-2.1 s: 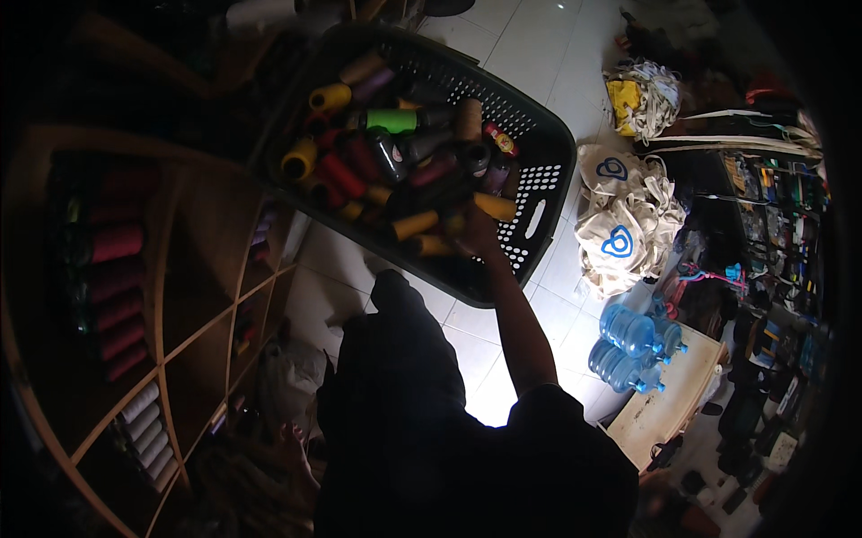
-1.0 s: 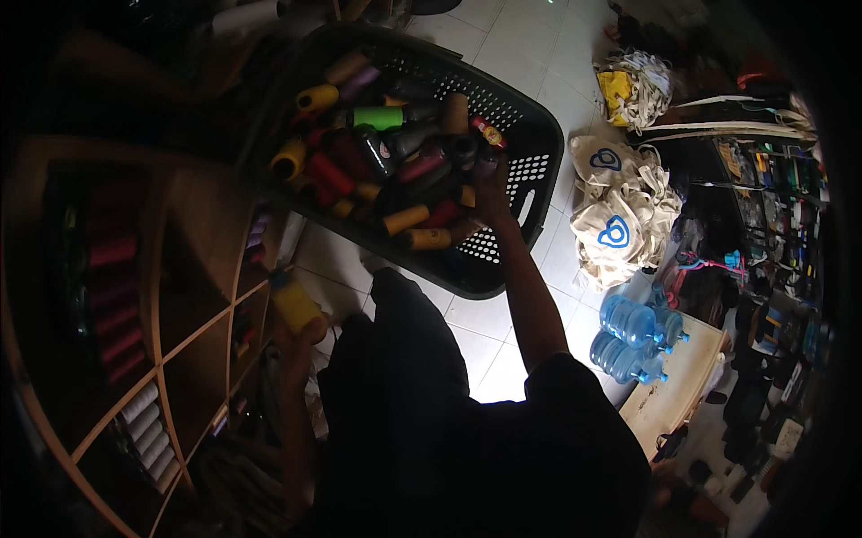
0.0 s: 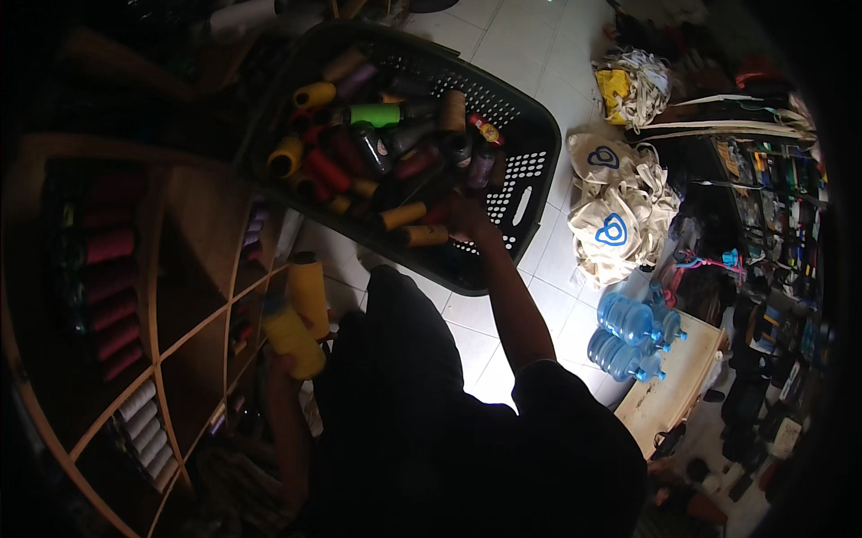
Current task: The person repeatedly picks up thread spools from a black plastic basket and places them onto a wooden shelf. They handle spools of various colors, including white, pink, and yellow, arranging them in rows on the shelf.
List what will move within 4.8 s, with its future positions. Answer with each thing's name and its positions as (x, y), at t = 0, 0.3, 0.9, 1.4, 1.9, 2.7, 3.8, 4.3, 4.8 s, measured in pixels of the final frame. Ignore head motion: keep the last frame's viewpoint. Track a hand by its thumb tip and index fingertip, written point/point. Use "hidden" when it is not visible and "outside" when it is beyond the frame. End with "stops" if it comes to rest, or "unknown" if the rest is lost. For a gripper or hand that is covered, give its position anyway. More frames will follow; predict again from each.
yellow thread spool with blue core: (292, 339) (274, 346) (234, 359) (231, 340) (248, 338) (256, 349) (259, 342) (252, 354) (213, 381)
golden yellow thread spool with black core: (308, 296) (298, 302) (253, 310) (259, 286) (272, 293) (284, 316) (280, 301) (273, 294) (230, 323)
left hand: (289, 361)/(300, 313) (256, 386)/(272, 332) (225, 386)/(247, 332) (208, 371)/(250, 324) (236, 368)/(260, 315) (249, 382)/(266, 316) (246, 372)/(261, 319) (239, 378)/(245, 328) (206, 406)/(222, 360)
right hand: (445, 235)/(436, 211) (389, 245)/(380, 206) (497, 184)/(497, 155) (315, 296)/(311, 279) (323, 299)/(332, 287) (284, 308)/(302, 300) (292, 314)/(299, 306) (286, 321)/(286, 315) (467, 210)/(459, 191)

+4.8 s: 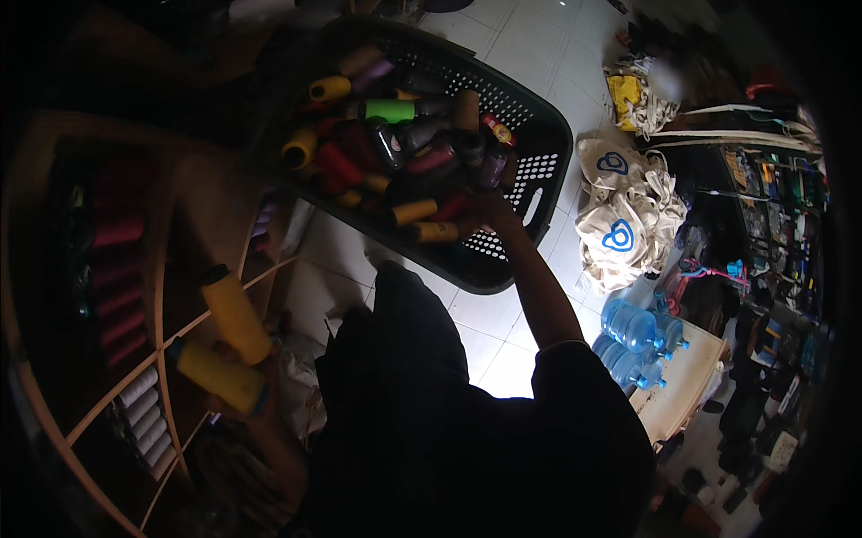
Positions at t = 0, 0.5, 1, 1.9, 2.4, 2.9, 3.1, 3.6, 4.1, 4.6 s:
yellow thread spool with blue core: (218, 375) (216, 380) (213, 388) (209, 476) outside outside outside outside (190, 529) (185, 521)
golden yellow thread spool with black core: (236, 316) (241, 330) (239, 338) (199, 438) (218, 525) (220, 532) (222, 530) (213, 527) (170, 520) (166, 513)
slim mustard thread spool: hidden hidden hidden (306, 277) (212, 473) (136, 462) hidden hidden hidden hidden
left hand: (211, 400)/(227, 354) (207, 404)/(226, 361) (199, 405)/(224, 367) (214, 492)/(207, 462) outside outside outside outside outside/(180, 514) (189, 530)/(176, 509)
right hand: (472, 207)/(464, 187) (481, 219)/(472, 189) (411, 210)/(412, 181) (324, 319)/(311, 291) (231, 483)/(210, 474) (152, 466)/(137, 455) (144, 464)/(132, 455) (135, 460)/(129, 456) (139, 468)/(140, 464) (136, 469)/(129, 459)

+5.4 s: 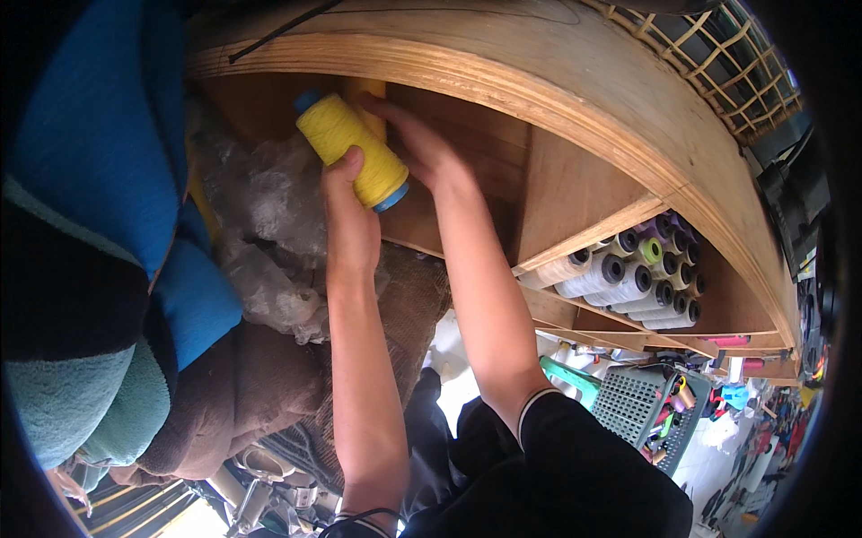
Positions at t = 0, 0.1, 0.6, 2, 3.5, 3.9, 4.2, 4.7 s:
yellow thread spool with blue core: (352, 151) (368, 147) (344, 149) (391, 75) hidden hidden hidden hidden
golden yellow thread spool with black core: (368, 105) (377, 95) hidden (359, 75) hidden hidden hidden hidden
golden yellow thread spool with black core: hidden hidden hidden hidden (623, 457) (623, 457) (609, 446) (661, 458)
left hand: (343, 150)/(348, 131) (363, 149)/(354, 131) (373, 145)/(340, 127) (410, 122)/(366, 111) (512, 356)/(503, 351) (495, 394)/(489, 389) (517, 403)/(508, 396) (642, 444)/(633, 438)
right hand: (366, 100)/(359, 98) (366, 89)/(369, 84) (347, 72)/(358, 54) (393, 86)/(405, 68) (626, 454)/(631, 452) (609, 463)/(613, 462) (592, 445)/(603, 434) (633, 469)/(642, 467)

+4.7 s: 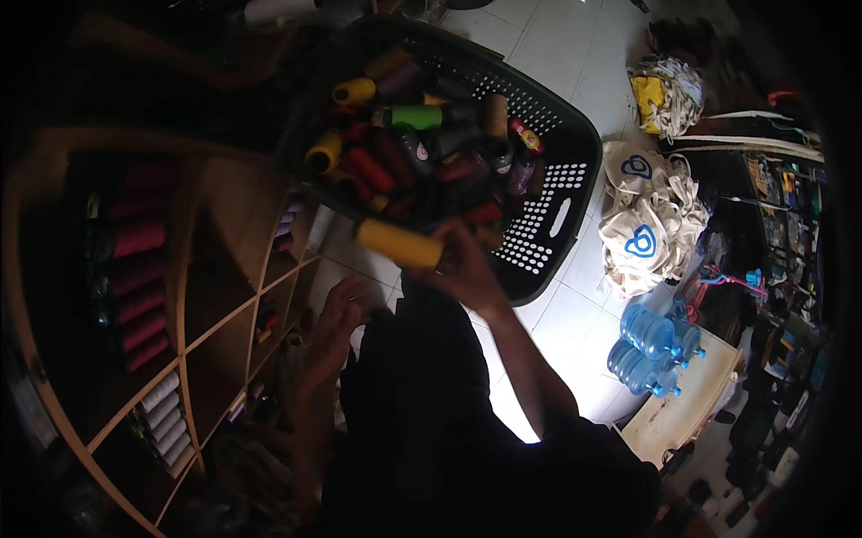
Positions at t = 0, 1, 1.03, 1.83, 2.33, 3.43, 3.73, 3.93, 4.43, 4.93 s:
golden yellow thread spool with black core: (400, 243) (284, 330) (285, 330) (303, 365) (317, 354) (291, 352) (286, 340) (286, 341) (287, 338) (282, 344)
neon green thread spool: (415, 117) (415, 117) (415, 117) (415, 117) (415, 117) (415, 117) (407, 117) (417, 136) (444, 188) (470, 214)
left hand: (343, 304)/(351, 286) (284, 342)/(287, 320) (283, 341)/(286, 317) (297, 383)/(297, 340) (347, 357)/(317, 330) (288, 358)/(294, 355) (286, 350)/(289, 346) (286, 348)/(290, 344) (282, 347)/(292, 340) (315, 351)/(299, 333)
right hand: (421, 273)/(436, 241) (443, 234)/(439, 217) (432, 235)/(428, 214) (325, 351)/(323, 347) (339, 339)/(341, 334) (402, 213)/(407, 187) (407, 148)/(402, 117) (408, 138)/(399, 109) (452, 192)/(457, 164) (392, 176)/(408, 161)

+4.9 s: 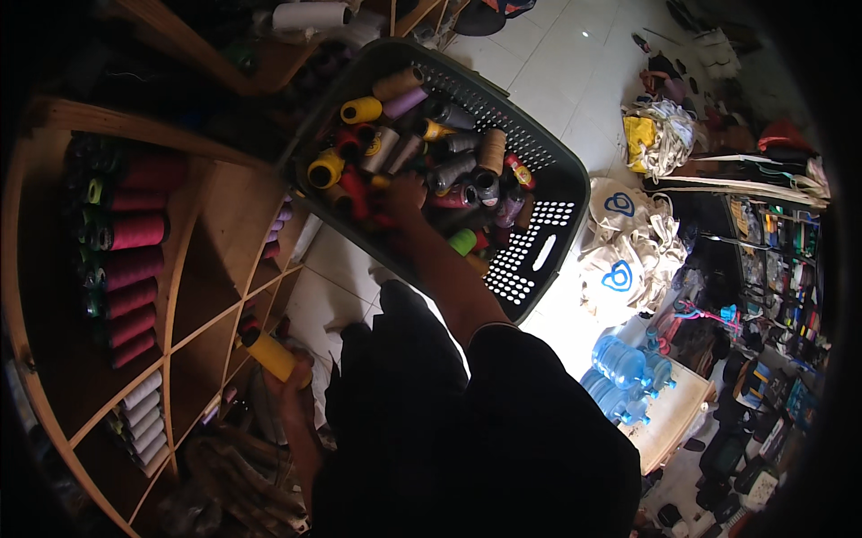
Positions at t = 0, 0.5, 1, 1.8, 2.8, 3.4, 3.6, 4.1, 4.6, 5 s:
golden yellow thread spool with black core: (271, 355) (433, 361) (437, 369) (297, 331) (179, 488) (159, 511) (130, 482) (111, 442) stops
bright yellow cord spool with green core: hidden hidden hidden (370, 239) (190, 425) (165, 479) (141, 458) stops
left hand: (303, 364)/(287, 345) (466, 387)/(451, 358) (473, 398)/(461, 375) (315, 339)/(315, 318) (208, 461)/(189, 448) (160, 494)/(158, 499) (133, 466)/(132, 473) (108, 428)/(108, 435) stops
right hand: (384, 195)/(400, 182) (398, 190)/(405, 181) (398, 191)/(406, 176) (378, 258)/(381, 246) (224, 440)/(187, 412) (184, 484)/(165, 476) (157, 464)/(142, 452) stops

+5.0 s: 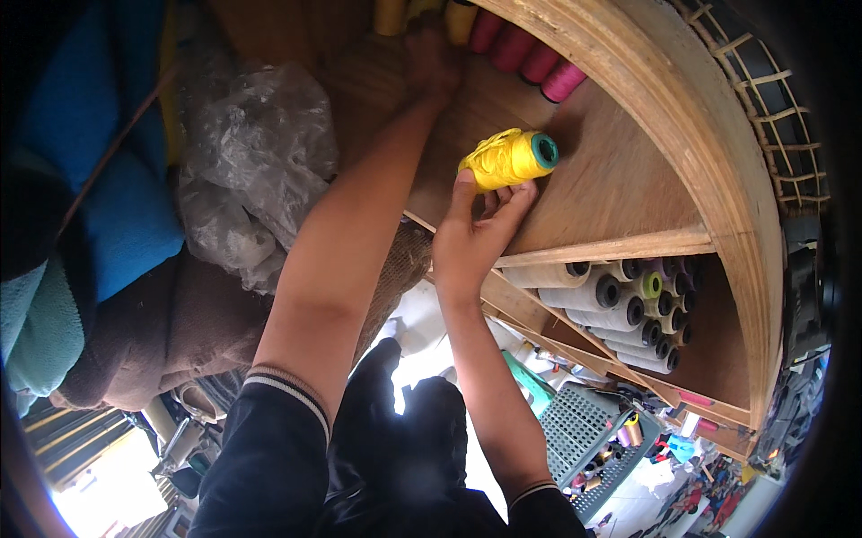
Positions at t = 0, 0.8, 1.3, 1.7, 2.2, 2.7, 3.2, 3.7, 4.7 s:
bright yellow cord spool with green core: (509, 159) (478, 65) (481, 42) (485, 36) (487, 38) (482, 37) (479, 42) hidden hidden
left hand: (460, 47)/(441, 25) (493, 96)/(466, 63) (498, 60)/(469, 41) (495, 61)/(470, 42) (490, 57)/(472, 40) (481, 59)/(461, 46) (475, 61)/(459, 53) (419, 99)/(413, 89) (487, 394)/(483, 387)
right hand: (464, 174)/(512, 158) (428, 191)/(510, 148) (454, 388)/(506, 355) (470, 406)/(502, 380) (465, 403)/(485, 382) (461, 400)/(479, 380) (459, 399)/(471, 383) (500, 400)/(509, 396) (561, 441)/(570, 438)

